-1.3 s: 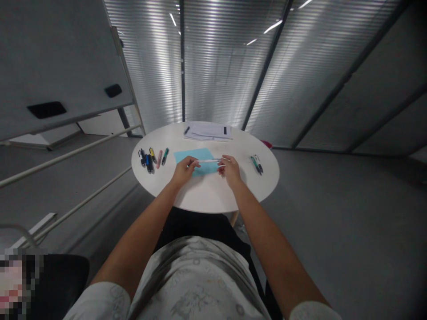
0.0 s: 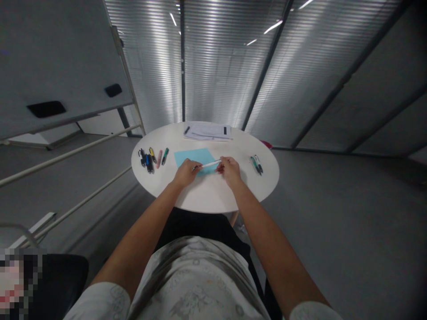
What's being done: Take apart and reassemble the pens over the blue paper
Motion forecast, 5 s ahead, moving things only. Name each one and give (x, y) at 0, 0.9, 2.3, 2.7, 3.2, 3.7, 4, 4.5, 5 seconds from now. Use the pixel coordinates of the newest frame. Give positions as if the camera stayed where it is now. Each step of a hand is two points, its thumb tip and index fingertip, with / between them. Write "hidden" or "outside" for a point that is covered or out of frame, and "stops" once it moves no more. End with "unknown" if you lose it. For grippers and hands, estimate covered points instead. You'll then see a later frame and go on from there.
white pen: (211, 164) (221, 163) (212, 159) (214, 158) (221, 158) (224, 161) (224, 160) (241, 155) (241, 158)
left hand: (202, 167)/(203, 167) (193, 163)/(194, 169) (191, 164)/(192, 169) stops
right hand: (221, 155)/(222, 160) (238, 149)/(233, 159) (207, 160)/(204, 168) (209, 160)/(208, 166) (218, 155)/(224, 149) (223, 153)/(227, 149) (221, 155)/(227, 149) (239, 158)/(242, 147) (241, 163)/(243, 154)

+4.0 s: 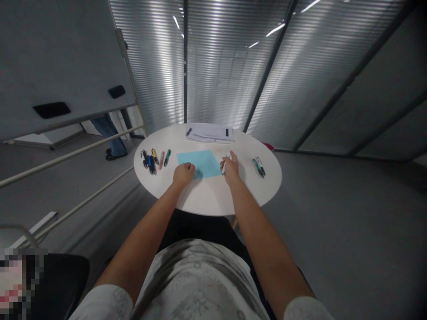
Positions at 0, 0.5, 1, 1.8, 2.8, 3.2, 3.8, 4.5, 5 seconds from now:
white pen: (226, 163) (243, 158) (243, 160) hidden hidden hidden (254, 167) stops
green and black pen: (167, 158) (167, 158) (167, 158) (167, 158) (167, 158) (167, 158) (167, 158) (169, 156) (193, 150)
left hand: (193, 167)/(194, 171) (192, 167)/(194, 171) (192, 166)/(194, 171) (192, 166)/(193, 171) (191, 166)/(193, 172) (189, 163)/(190, 168) (171, 162)/(168, 158) (166, 160)/(165, 155) (183, 154)/(185, 154)
right hand: (224, 157)/(230, 151) (242, 160)/(245, 150) (244, 165)/(246, 156) (249, 165)/(250, 162) (253, 164)/(253, 163) (251, 165)/(251, 161) (227, 166)/(224, 166) (225, 168)/(224, 171) (226, 163)/(222, 160)

